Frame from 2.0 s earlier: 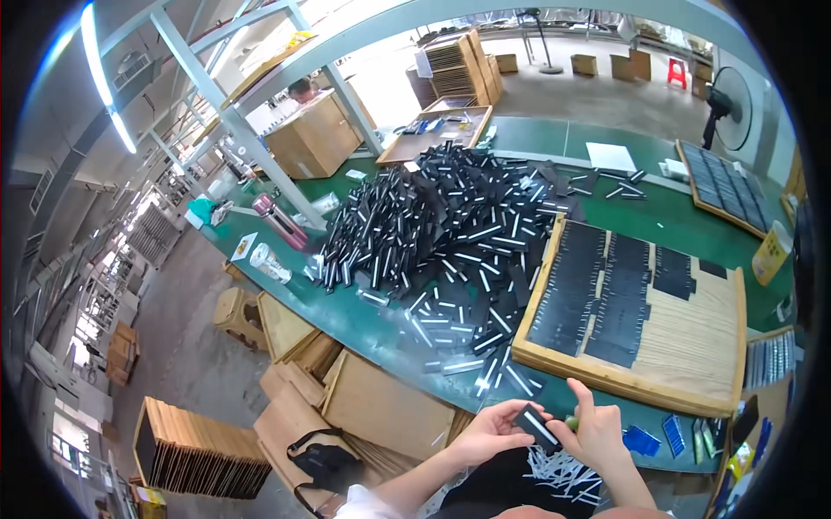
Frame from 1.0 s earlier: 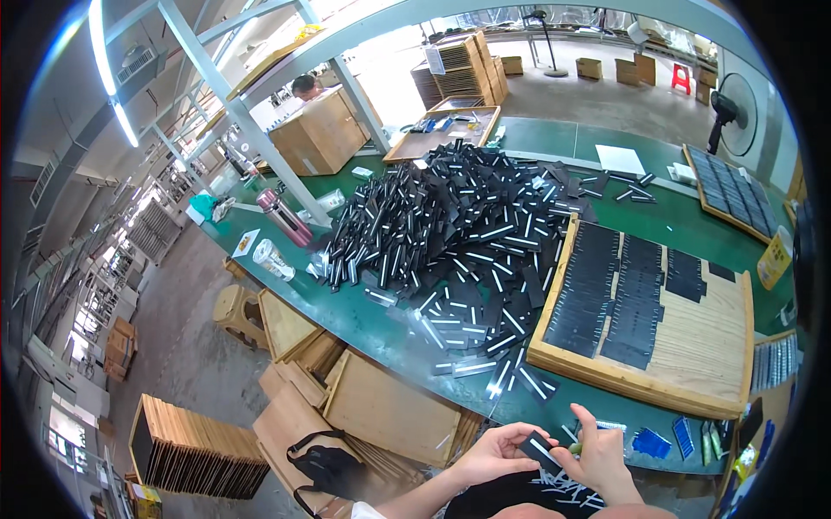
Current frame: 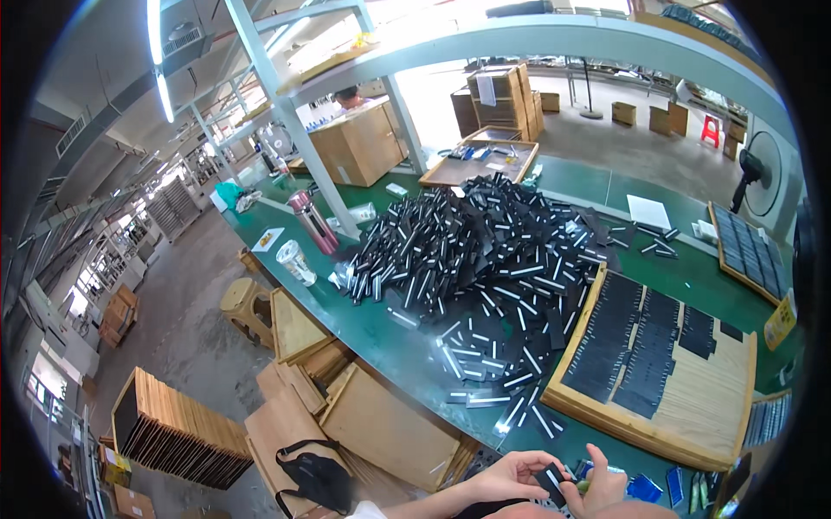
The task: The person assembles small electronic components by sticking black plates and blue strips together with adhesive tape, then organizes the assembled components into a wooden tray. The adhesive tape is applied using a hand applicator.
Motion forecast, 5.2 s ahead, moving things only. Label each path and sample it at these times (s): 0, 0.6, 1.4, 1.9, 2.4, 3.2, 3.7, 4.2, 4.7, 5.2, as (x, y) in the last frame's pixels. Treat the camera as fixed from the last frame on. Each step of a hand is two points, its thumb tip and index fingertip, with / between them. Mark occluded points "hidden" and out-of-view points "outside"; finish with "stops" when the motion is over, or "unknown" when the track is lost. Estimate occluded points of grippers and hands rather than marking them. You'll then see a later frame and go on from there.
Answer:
green-handled blade tool: (582, 485) (537, 497) (515, 488) hidden hidden outside (623, 494) (609, 494) stops
black rectangular plate: (554, 484) (509, 491) (487, 480) (450, 436) (548, 465) (529, 467) (505, 456) (529, 469) (540, 469) (546, 467)
left hand: (542, 495)/(565, 468) (498, 499)/(519, 475) (478, 490)/(493, 461) (440, 438)/(437, 410) (532, 470)/(555, 447) (519, 476)/(527, 443) (494, 466)/(496, 435) (525, 476)/(522, 445) (536, 477)/(533, 446) (541, 479)/(541, 443)
right hand: (562, 486)/(589, 442) (518, 494)/(551, 456) (496, 485)/(521, 444) (485, 487)/(489, 454) (574, 488)/(583, 477) (620, 499)/(635, 489) (615, 483)/(628, 473) (596, 488)/(619, 457) (595, 491)/(616, 465) (609, 491)/(612, 481)

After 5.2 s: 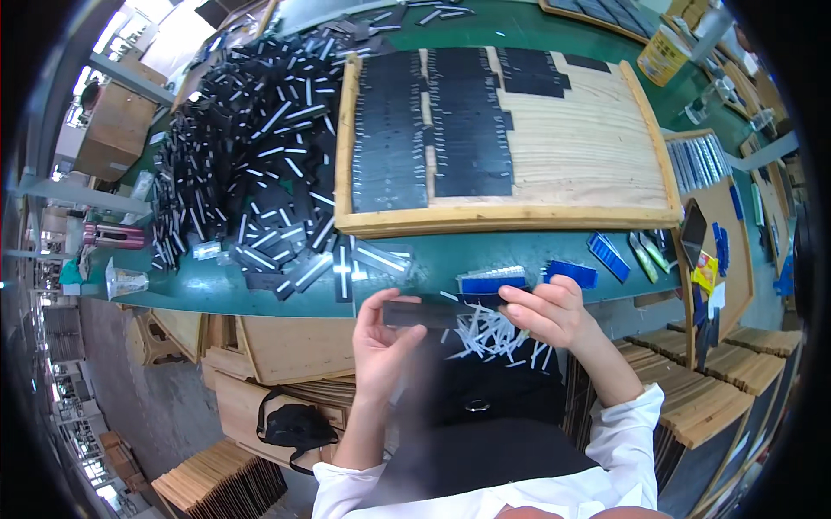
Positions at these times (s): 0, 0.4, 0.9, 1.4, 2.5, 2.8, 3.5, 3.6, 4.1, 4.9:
green-handled blade tool: (524, 320) (520, 327) (520, 318) (515, 314) (523, 311) (516, 289) (544, 289) (548, 288) (546, 281) (542, 280)
black rectangular plate: (419, 314) (450, 305) (451, 295) (457, 294) (452, 294) (446, 307) (455, 297) (459, 297) (455, 294) (455, 269)
blue solar cell strip: (493, 297) (455, 315) (456, 299) (454, 295) (454, 300) (442, 312) (455, 298) (459, 298) (456, 297) (456, 272)
left hand: (424, 331)/(395, 290) (453, 327)/(419, 277) (455, 317)/(425, 268) (455, 319)/(420, 266) (455, 328)/(416, 272) (456, 333)/(414, 282) (414, 301)/(415, 282) (413, 299)/(425, 286) (470, 311)/(474, 282) (468, 294)/(444, 247)
right hand: (518, 308)/(509, 301) (481, 322)/(492, 284) (483, 311)/(492, 267) (470, 312)/(490, 252) (478, 317)/(489, 247) (477, 301)/(495, 259) unknown

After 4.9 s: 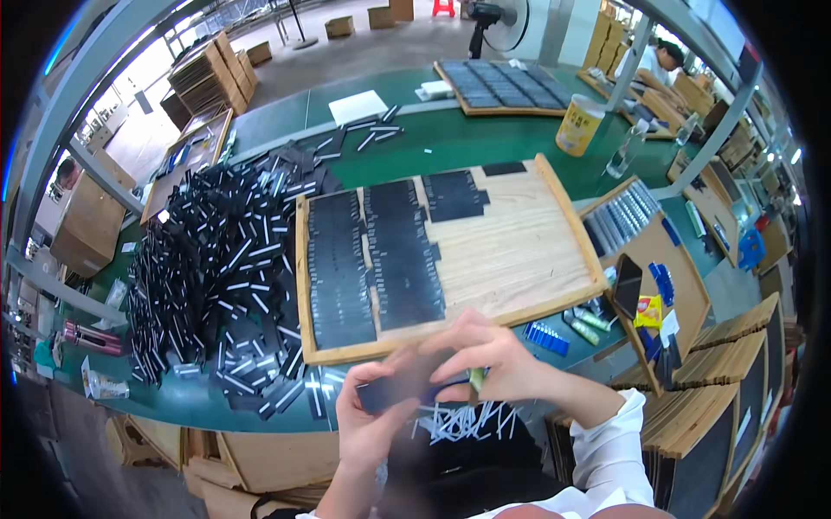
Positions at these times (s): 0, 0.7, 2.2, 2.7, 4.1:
green-handled blade tool: (476, 380) (537, 195) (491, 224) hidden (479, 374)
black rectangular plate: (405, 385) (501, 167) (457, 212) stops
left hand: (420, 401)/(395, 369) (501, 310)/(481, 262) (279, 420)/(277, 411) (295, 419)/(285, 408) (296, 373)/(287, 372)
right hand: (442, 403)/(439, 380) (518, 193)/(523, 182) (484, 220)/(483, 210) (568, 229)/(556, 215) (470, 372)/(452, 364)

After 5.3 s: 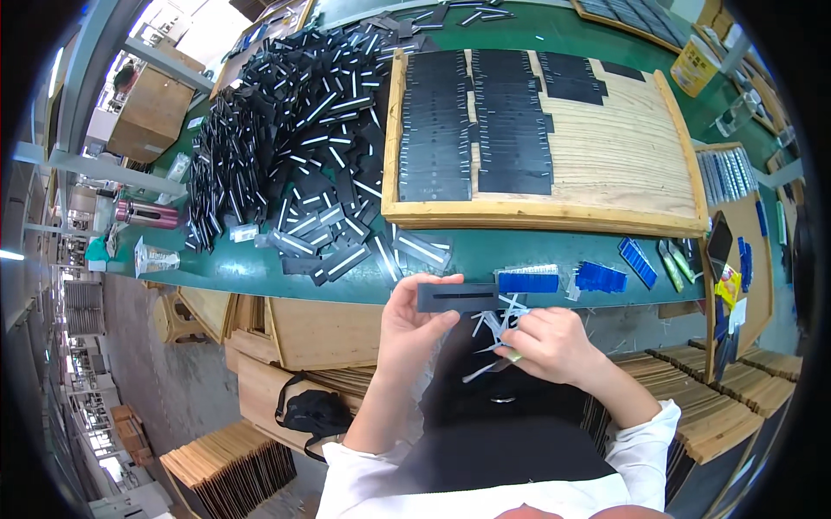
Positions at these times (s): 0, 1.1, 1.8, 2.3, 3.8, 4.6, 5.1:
green-handled blade tool: (506, 359) (734, 367) (739, 336) (749, 303) (493, 285) (559, 304) (561, 303)
black rectangular plate: (458, 297) (737, 341) hidden hidden hidden hidden hidden
black rectangular plate: (347, 262) hidden hidden (353, 258) (461, 319) (459, 312) (465, 311)
left hand: (453, 317)/(433, 279) (362, 275)/(361, 257) (342, 285)/(333, 269) (347, 283)/(337, 267) (472, 338)/(464, 296) (462, 329)/(450, 295) (469, 326)/(451, 286)
right hand: (501, 352)/(512, 339) (728, 348)/(731, 359) (732, 338)/(742, 337) (748, 283)/(761, 265) (482, 322)/(485, 258) (539, 300)/(540, 267) (549, 304)/(536, 293)

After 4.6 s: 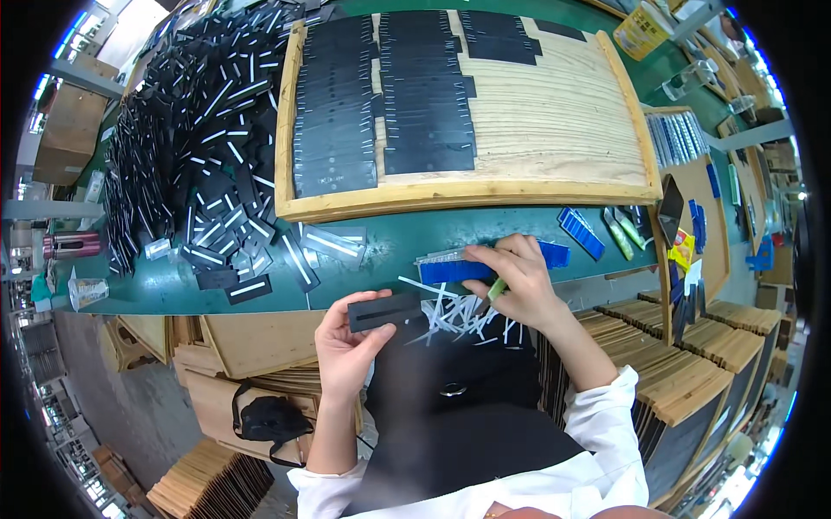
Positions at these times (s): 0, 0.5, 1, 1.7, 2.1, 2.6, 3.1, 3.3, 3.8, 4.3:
green-handled blade tool: (496, 289) (498, 289) (500, 289) (489, 320) (487, 318) (478, 318) (480, 320) (479, 323) (480, 325) (508, 306)
black rectangular plate: (384, 311) (390, 309) (394, 308) (406, 309) (410, 305) (416, 300) (413, 305) (412, 309) (416, 313) (422, 331)
blue solar cell strip: (454, 271) (452, 279) (454, 272) (425, 314) (424, 311) (417, 309) (416, 311) (416, 314) (419, 317) (420, 334)
left hand: (391, 328)/(372, 294) (399, 323)/(373, 282) (403, 322)/(377, 280) (424, 325)/(389, 273) (427, 323)/(392, 271) (425, 326)/(383, 267) (423, 328)/(381, 270) unknown
right hand: (473, 285)/(470, 252) (485, 292)/(468, 283) (472, 286)/(480, 245) (447, 324)/(466, 288) (448, 322)/(462, 284) (436, 324)/(449, 280) (435, 328)/(453, 280) (434, 329)/(455, 282) (439, 331)/(444, 291) (463, 317)/(494, 292)

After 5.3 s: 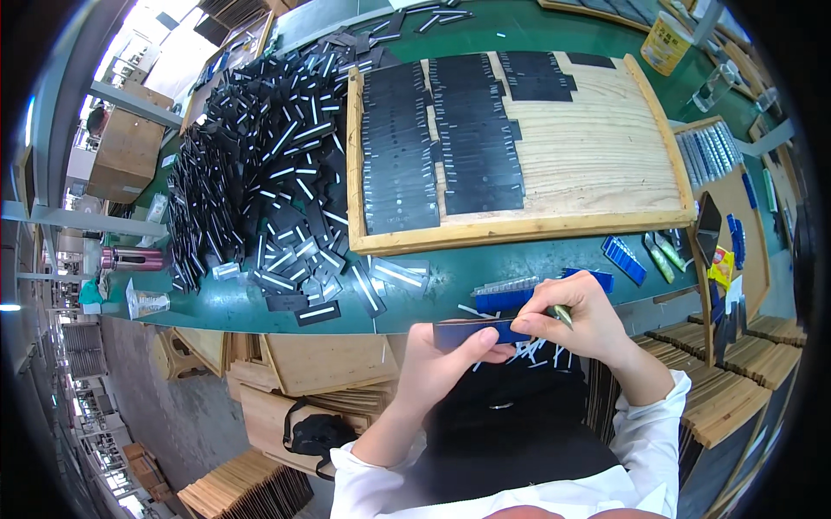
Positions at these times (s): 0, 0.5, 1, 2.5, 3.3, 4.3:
green-handled blade tool: (561, 315) (577, 262) (551, 284) hidden (480, 337) (541, 319)
black rectangular plate: (478, 330) (515, 286) (466, 279) (539, 99) stops
blue solar cell strip: (478, 333) (516, 290) hidden hidden hidden hidden
black rectangular plate: (366, 289) (366, 289) (366, 289) (366, 289) (446, 352) (436, 327)
left hand: (483, 332)/(496, 320) (499, 309)/(506, 260) (491, 304)/(460, 253) (386, 338)/(368, 296) (435, 369)/(424, 309) (435, 340)/(409, 305)
right hand: (516, 326)/(516, 322) (530, 283)/(528, 287) (510, 301)/(509, 271) (614, 254)/(599, 231) (457, 360)/(471, 361) (523, 315)/(520, 283)

